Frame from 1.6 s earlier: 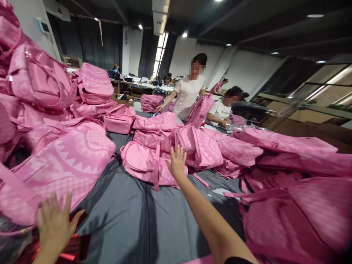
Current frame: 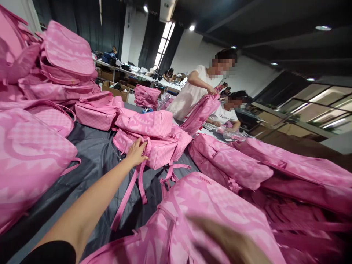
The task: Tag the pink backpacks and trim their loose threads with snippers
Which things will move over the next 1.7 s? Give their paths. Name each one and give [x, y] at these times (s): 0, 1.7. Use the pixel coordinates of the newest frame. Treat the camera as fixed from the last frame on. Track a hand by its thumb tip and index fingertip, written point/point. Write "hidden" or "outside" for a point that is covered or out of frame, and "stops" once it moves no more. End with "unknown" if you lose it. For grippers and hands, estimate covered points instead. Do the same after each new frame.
pink patterned backpack: [145, 122] [154, 144]
pink patterned backpack: [150, 148] [143, 171]
pink patterned backpack: [212, 220] [186, 209]
left hand: [146, 158]/[147, 143] [124, 164]/[131, 166]
right hand: [177, 193]/[179, 170] [163, 152]/[164, 152]

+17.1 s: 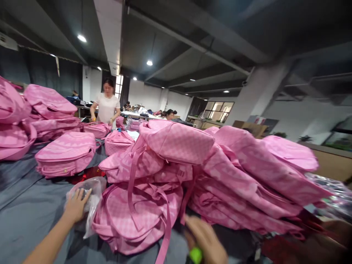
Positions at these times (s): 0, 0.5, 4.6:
pink patterned backpack: [176, 142] [176, 142] outside
clear plastic bag: [87, 199] hidden [78, 211]
green thread trimming tool: [195, 255] [201, 213] [207, 200]
left hand: [80, 212]/[89, 196] [193, 135]/[186, 111] outside
right hand: [197, 225]/[194, 210] [190, 210]/[185, 202] [202, 197]/[201, 201]

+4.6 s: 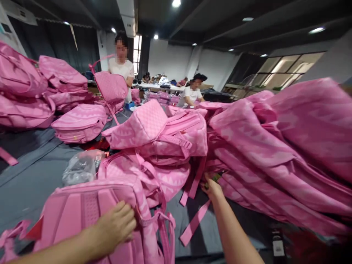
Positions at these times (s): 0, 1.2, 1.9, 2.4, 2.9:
pink patterned backpack: [99, 224] outside outside outside outside
green thread trimming tool: [216, 177] outside outside outside outside
left hand: [135, 235]/[131, 223] [137, 255]/[138, 241] [132, 246]/[128, 223] [142, 258]/[143, 248] [146, 263]/[144, 259]
right hand: [209, 174]/[207, 177] [154, 262]/[149, 249] [157, 263]/[158, 242] outside/[163, 260] [163, 263]/[162, 256]

